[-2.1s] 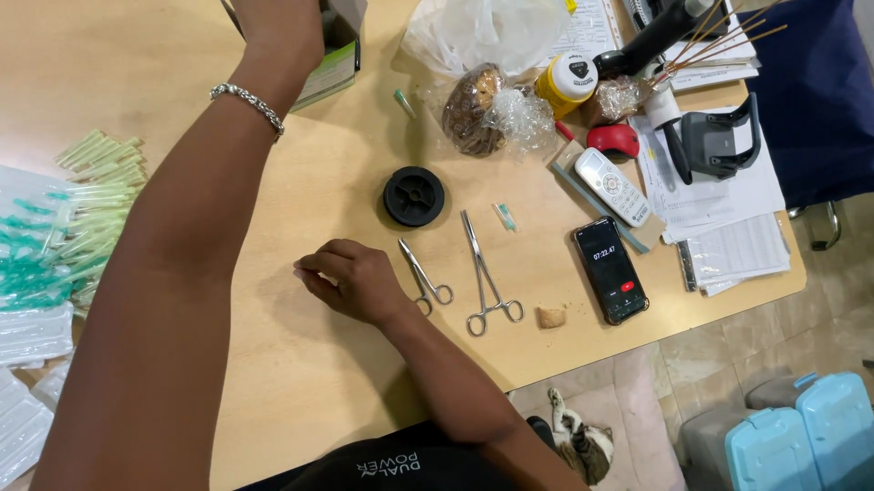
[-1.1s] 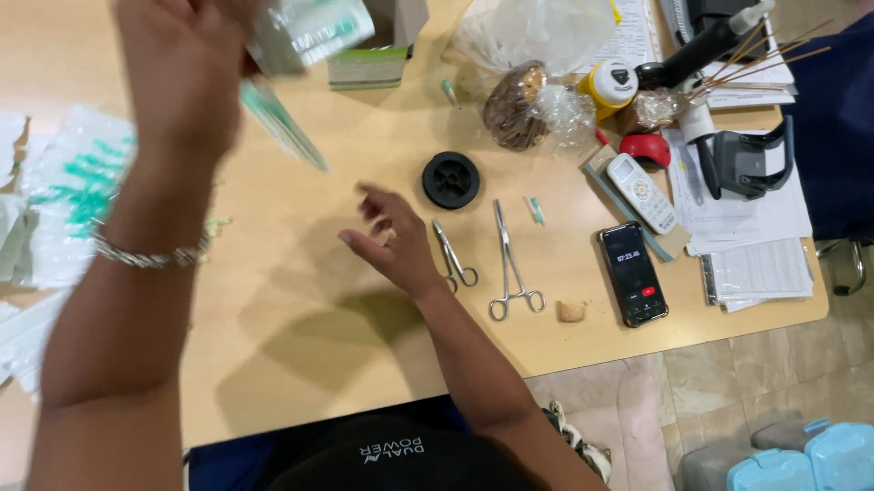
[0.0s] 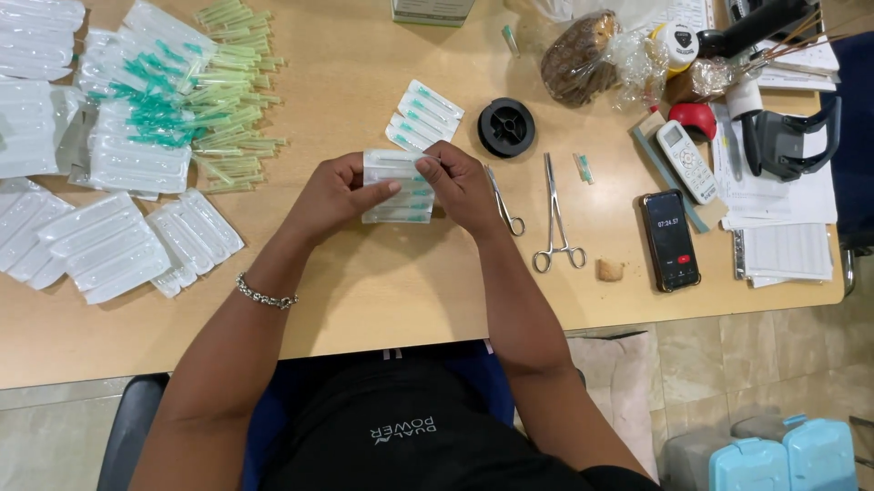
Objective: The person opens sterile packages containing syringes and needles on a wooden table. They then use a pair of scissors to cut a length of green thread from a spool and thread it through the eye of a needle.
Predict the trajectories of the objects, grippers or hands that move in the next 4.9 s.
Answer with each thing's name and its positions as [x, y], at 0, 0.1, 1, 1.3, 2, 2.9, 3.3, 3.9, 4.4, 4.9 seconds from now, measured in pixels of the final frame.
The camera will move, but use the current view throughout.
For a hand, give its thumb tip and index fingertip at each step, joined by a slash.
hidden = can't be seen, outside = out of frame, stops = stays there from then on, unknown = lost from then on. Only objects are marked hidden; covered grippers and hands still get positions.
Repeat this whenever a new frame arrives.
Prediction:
needle blister pack: [397, 187] [394, 192] [388, 202] [388, 190] [391, 180] [391, 163] [386, 158] [384, 150] [372, 131] [372, 139]
left hand: [401, 189]/[395, 174] [392, 178]/[390, 175] [383, 167]/[383, 168] [380, 157]/[381, 157] [392, 172]/[390, 169] [389, 165]/[383, 166] [389, 166]/[371, 183] [393, 171]/[387, 171] [389, 154]/[382, 151] [390, 179]/[389, 185]
right hand: [425, 157]/[420, 172] [418, 163]/[415, 176] [401, 162]/[420, 186] [404, 162]/[420, 178] [411, 158]/[423, 192] [417, 156]/[425, 188] [405, 157]/[425, 176] [413, 158]/[425, 186] [419, 153]/[424, 180] [408, 160]/[425, 188]

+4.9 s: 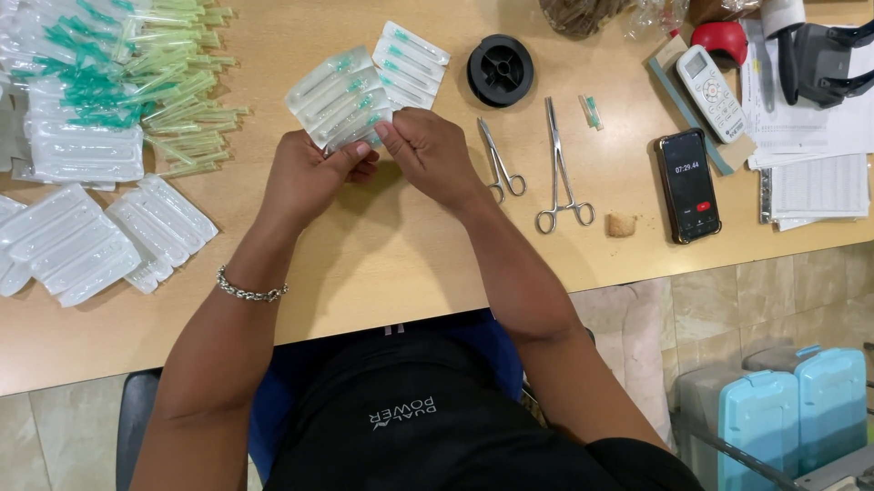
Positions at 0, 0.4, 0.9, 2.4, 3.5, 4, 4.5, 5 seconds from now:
needle blister pack: [339, 100] [338, 101] [343, 106] [356, 89] [363, 116] [354, 125] [364, 130] [291, 91]
left hand: [366, 145]/[366, 152] [368, 146]/[365, 160] [354, 144]/[359, 151] [343, 130]/[339, 136] [351, 140]/[350, 130] [336, 127]/[337, 140] [346, 134]/[351, 136] [262, 86]/[264, 114]
right hand: [381, 122]/[405, 153] [372, 128]/[399, 150] [363, 144]/[390, 159] [396, 116]/[396, 107] [390, 118]/[392, 106] [391, 117]/[389, 105] [387, 123]/[385, 99] [427, 93]/[428, 85]

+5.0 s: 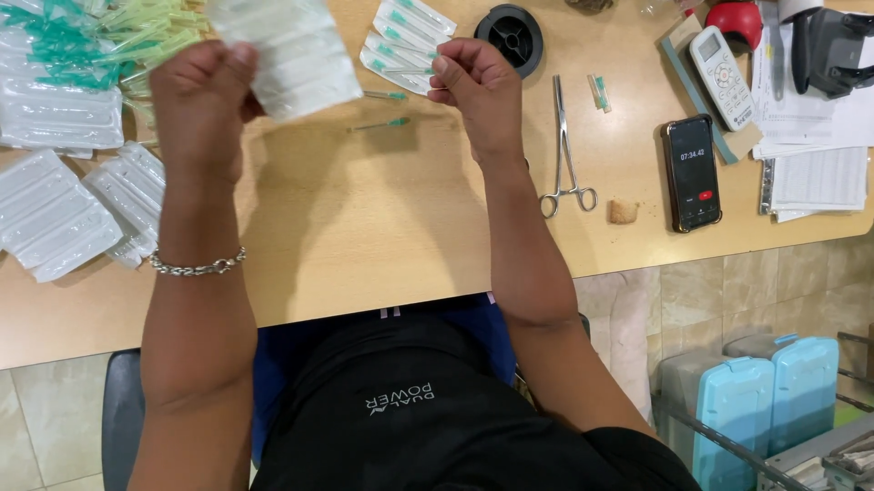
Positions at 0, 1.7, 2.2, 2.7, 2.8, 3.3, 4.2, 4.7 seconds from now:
needle blister pack: [406, 40] [406, 40] [407, 44] [446, 39] [450, 43] [416, 81] [450, 83] [344, 158]
capped green-hub needles: [408, 71] [352, 103] [383, 95] stops
right hand: [435, 62]/[437, 54] [396, 99]/[398, 88] [423, 77]/[431, 50] [434, 72]/[443, 49] [441, 62]/[460, 30] [414, 85]/[456, 31] [462, 52]/[457, 48] [377, 112]/[375, 138]

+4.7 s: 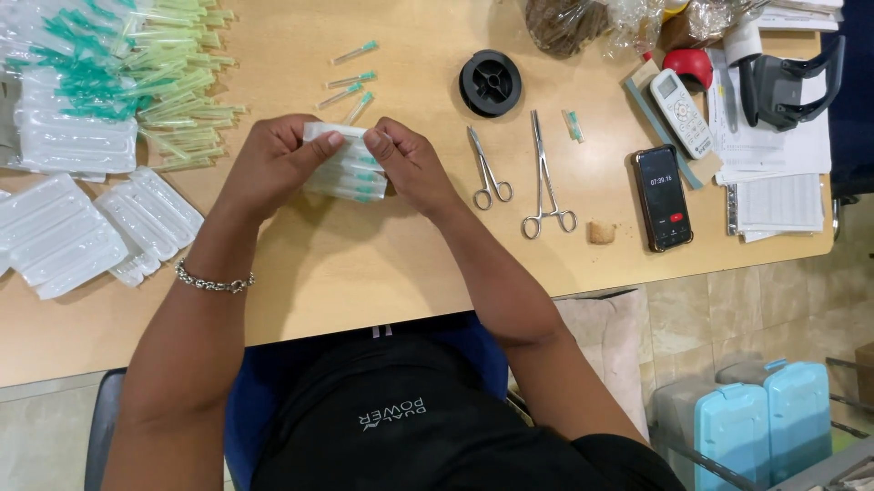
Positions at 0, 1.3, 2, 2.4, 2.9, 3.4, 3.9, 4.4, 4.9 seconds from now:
needle blister pack: [345, 161] [359, 154] [356, 143] [348, 143] [349, 135] [347, 126] [339, 120] [348, 124] [339, 111]
left hand: [339, 134]/[334, 151] [355, 144]/[358, 152] [346, 136]/[344, 153] [363, 150]/[351, 159] [359, 149]/[337, 173] [359, 151]/[364, 142] [359, 149]/[344, 167] [361, 152]/[365, 169] [355, 142]/[359, 163]
right hand: [372, 134]/[370, 158] [394, 118]/[389, 151] [376, 124]/[397, 155] [376, 128]/[401, 156] [368, 133]/[390, 156] [380, 132]/[391, 157] [374, 127]/[398, 152] [379, 131]/[397, 160] [401, 112]/[395, 127]

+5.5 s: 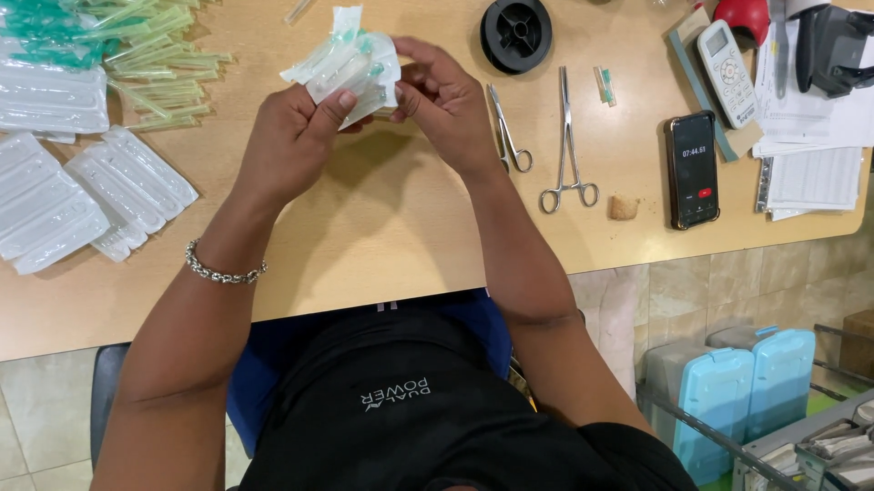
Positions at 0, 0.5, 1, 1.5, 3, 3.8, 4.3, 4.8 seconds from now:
needle blister pack: [345, 68] [313, 57] [334, 71] [359, 102] [324, 77] [321, 87] hidden hidden
capped green-hub needles: hidden [410, 62] [397, 80] hidden [383, 84] stops
capped green-hub needle: hidden hidden hidden hidden [314, 26] [398, 55] [378, 74] [373, 79]
left hand: [357, 98]/[349, 135] [301, 58]/[321, 82] [327, 88]/[333, 79] [342, 87]/[335, 100] [299, 60]/[293, 85] [294, 65]/[251, 107] unknown
right hand: [391, 90]/[386, 55] [433, 57]/[434, 49] [400, 77]/[397, 55] [386, 90]/[388, 74] [411, 65]/[406, 55] [426, 64]/[420, 55] [410, 72]/[399, 62] [430, 69]/[417, 56]

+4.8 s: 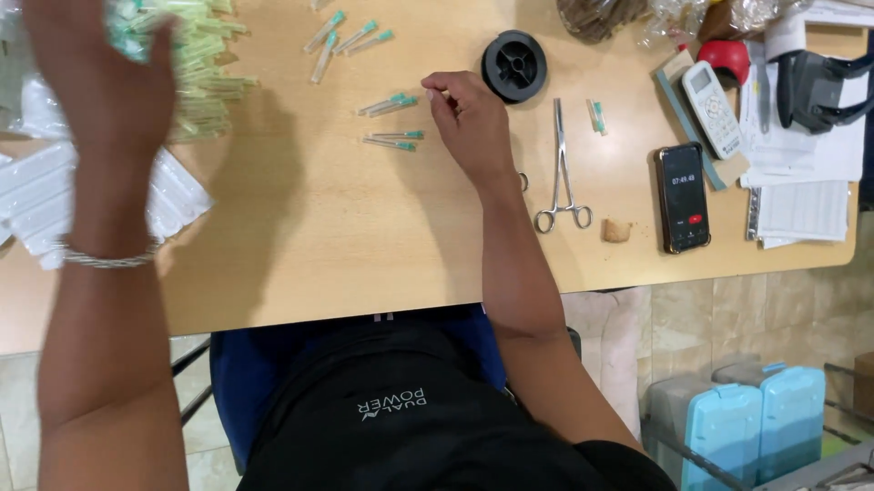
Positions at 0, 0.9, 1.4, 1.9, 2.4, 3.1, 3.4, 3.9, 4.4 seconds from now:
black spool of green thread: [513, 65] [513, 65] [513, 65] [513, 65] [511, 51] [402, 111] [421, 105] [432, 98] [411, 109]
green-hub needle: [397, 135] [388, 128] [391, 120] [411, 120] [398, 120] [398, 120] [398, 120] [398, 120] hidden
capped green-hub needles: [386, 105] [382, 94] [364, 60] stops
clear needle cap: hidden hidden hidden [373, 127] [374, 120] [359, 110] [351, 106] [351, 106] hidden
left hand: [171, 17]/outside [366, 124]/[368, 130] [372, 132]/[366, 128] [366, 133]/[358, 125] [379, 125]/[372, 115] [355, 108]/[367, 94] [321, 80]/[330, 74] [333, 87]/[335, 84] [369, 116]/[359, 92]
right hand: [436, 95]/[424, 83] [400, 107]/[398, 98] [392, 104]/[401, 125] [424, 91]/[435, 102] [483, 66]/[536, 34] [409, 114]/[412, 93] [435, 108]/[438, 84] [452, 98]/[453, 76] [426, 107]/[426, 90]

